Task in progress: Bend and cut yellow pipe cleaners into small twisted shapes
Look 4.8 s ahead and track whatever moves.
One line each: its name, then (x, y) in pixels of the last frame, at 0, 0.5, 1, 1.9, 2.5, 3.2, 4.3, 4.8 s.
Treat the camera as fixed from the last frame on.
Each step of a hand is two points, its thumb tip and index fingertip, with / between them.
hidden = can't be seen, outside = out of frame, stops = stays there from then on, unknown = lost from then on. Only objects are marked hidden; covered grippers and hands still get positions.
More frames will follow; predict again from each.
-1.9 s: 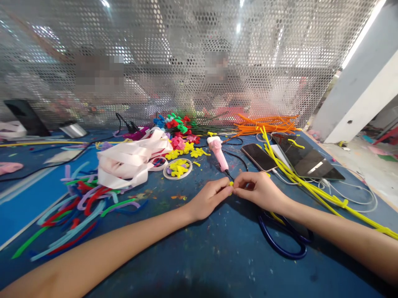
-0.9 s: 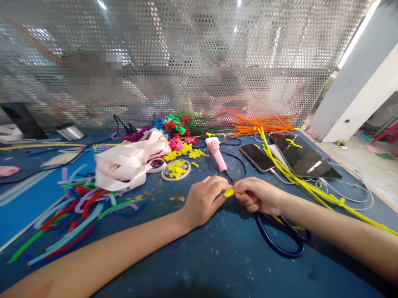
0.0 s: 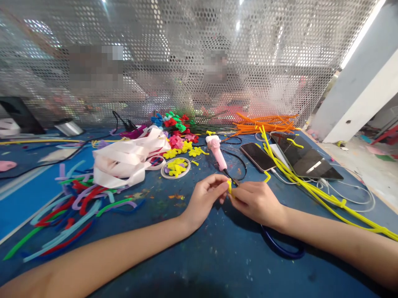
yellow pipe cleaner: (231, 187) (237, 199) (237, 204) (210, 215) (211, 205) (202, 224) (218, 233) (210, 214)
blue-handled scissors: (275, 237) (275, 237) (275, 237) (275, 237) (275, 237) (275, 237) (271, 207) (310, 216)
left hand: (229, 184)/(229, 183) (230, 183)/(221, 175) (235, 190)/(216, 181) (235, 189)/(235, 193) (233, 184)/(234, 186) (233, 193)/(228, 200) (233, 209)/(233, 212) (219, 181)/(226, 175)
right hand: (232, 195)/(238, 202) (236, 188)/(232, 181) (243, 194)/(233, 191) (239, 190)/(231, 186) (242, 183)/(237, 182) (238, 202)/(245, 206) (282, 217)/(282, 211) (301, 195)/(296, 221)

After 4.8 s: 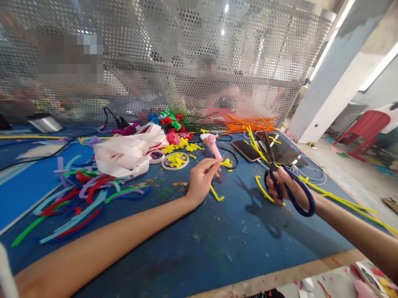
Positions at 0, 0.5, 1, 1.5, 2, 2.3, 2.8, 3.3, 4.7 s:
yellow pipe cleaner: (213, 190) (216, 193) (221, 198) (213, 191) (216, 192) (222, 199) (225, 201) stops
blue-handled scissors: (281, 178) (266, 205) (262, 207) (270, 186) (266, 192) stops
small twisted yellow pipe cleaner shape: hidden hidden (240, 181) (240, 181) (231, 153) (222, 159) (164, 146) (171, 140) (163, 157)
left hand: (219, 164)/(224, 160) (225, 173)/(227, 174) (228, 188)/(233, 188) (217, 162)/(217, 163) (222, 166)/(221, 165) (228, 180)/(229, 177) (231, 184)/(233, 174) (231, 184)/(231, 177) (230, 184)/(234, 177)
right hand: (276, 166)/(274, 186) (254, 184)/(258, 217) (247, 188)/(258, 222) (266, 190)/(279, 192) (231, 155)/(232, 151) (230, 158)/(232, 158) (174, 150)/(174, 149) (183, 142)/(181, 143) (172, 158)/(168, 156)

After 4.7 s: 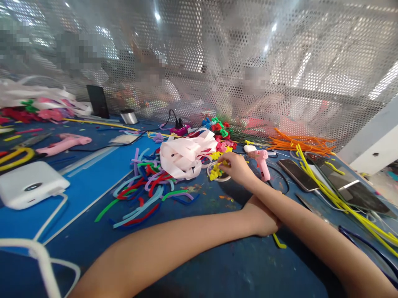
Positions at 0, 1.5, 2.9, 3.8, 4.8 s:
yellow pipe cleaner: (276, 238) (275, 227) (289, 210) (287, 185) (280, 184)
left hand: (286, 216)/(289, 207) (274, 201)/(270, 200) (281, 182)/(278, 183) (283, 187)/(280, 188) (283, 185)/(278, 184)
right hand: (222, 166)/(218, 164) (286, 173)/(279, 176) (282, 193)/(278, 198) (282, 180)/(278, 186) (283, 190)/(279, 194)

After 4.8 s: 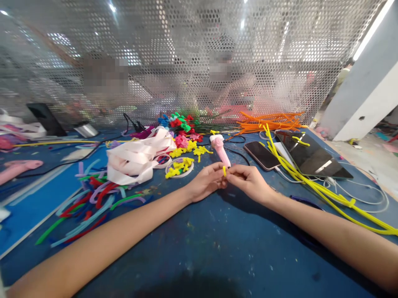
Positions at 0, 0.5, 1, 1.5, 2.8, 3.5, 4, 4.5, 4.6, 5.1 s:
yellow pipe cleaner: (225, 171) (229, 172) (226, 168) (230, 177) (224, 175) (229, 179) (235, 185) (234, 176) (233, 171) (228, 170)
left hand: (225, 172)/(227, 171) (229, 174)/(230, 176) (226, 170)/(226, 168) (225, 169)/(225, 171) (225, 170)/(227, 170) (223, 178)/(222, 182) (229, 190)/(223, 188) (227, 171)/(225, 173) (223, 168)/(222, 169) (224, 168)/(224, 165)
right hand: (226, 176)/(224, 182) (230, 181)/(229, 189) (228, 175)/(225, 179) (226, 180)/(225, 182) (227, 181)/(224, 183) (226, 177)/(229, 181) (223, 190)/(226, 191) (227, 178)/(229, 171) (230, 174)/(229, 171) (232, 169)/(233, 171)

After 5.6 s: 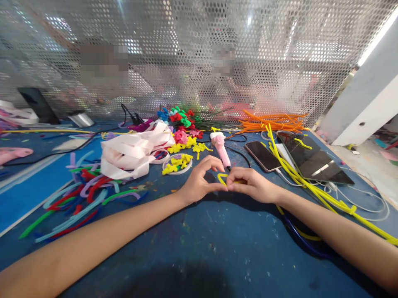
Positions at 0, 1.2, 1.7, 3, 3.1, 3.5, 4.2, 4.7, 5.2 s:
yellow pipe cleaner: (221, 177) (233, 177) (229, 176) (228, 177) (230, 177) (230, 183) (243, 204) (248, 188) (236, 177)
left hand: (229, 188)/(224, 175) (228, 177)/(233, 177) (228, 178)/(231, 172) (228, 181)/(229, 178) (228, 182)/(227, 179) (230, 182)/(224, 182) (237, 198)/(230, 203) (247, 183)/(239, 196) (235, 163)/(225, 174)
right hand: (229, 187)/(229, 191) (232, 178)/(230, 174) (232, 175)/(230, 178) (229, 179)/(233, 181) (230, 181)/(232, 182) (228, 183)/(232, 186) (237, 197)/(242, 201) (251, 195)/(253, 202) (237, 167)/(243, 172)

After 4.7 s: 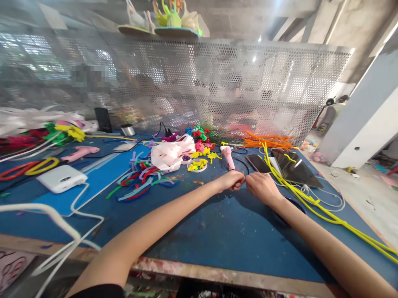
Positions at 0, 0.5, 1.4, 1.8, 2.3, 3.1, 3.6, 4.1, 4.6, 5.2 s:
yellow pipe cleaner: (245, 180) (238, 173) (237, 165) (240, 170) (240, 171) (237, 168) (237, 164) (240, 168) (236, 168) (227, 177)
left hand: (245, 177)/(239, 185) (238, 165)/(231, 171) (238, 162)/(237, 164) (239, 163)/(238, 165) (238, 163)/(236, 166) (238, 162)/(237, 165) (239, 165)/(239, 165) (236, 167)/(239, 167) (235, 168)/(236, 169) (236, 178)/(226, 179)
right hand: (247, 184)/(248, 188) (239, 167)/(242, 170) (236, 164)/(238, 171) (237, 164)/(239, 165) (238, 162)/(239, 166) (238, 164)/(239, 164) (240, 162)/(244, 167) (239, 162)/(237, 173) (237, 166)/(237, 170) (235, 186)/(238, 187)

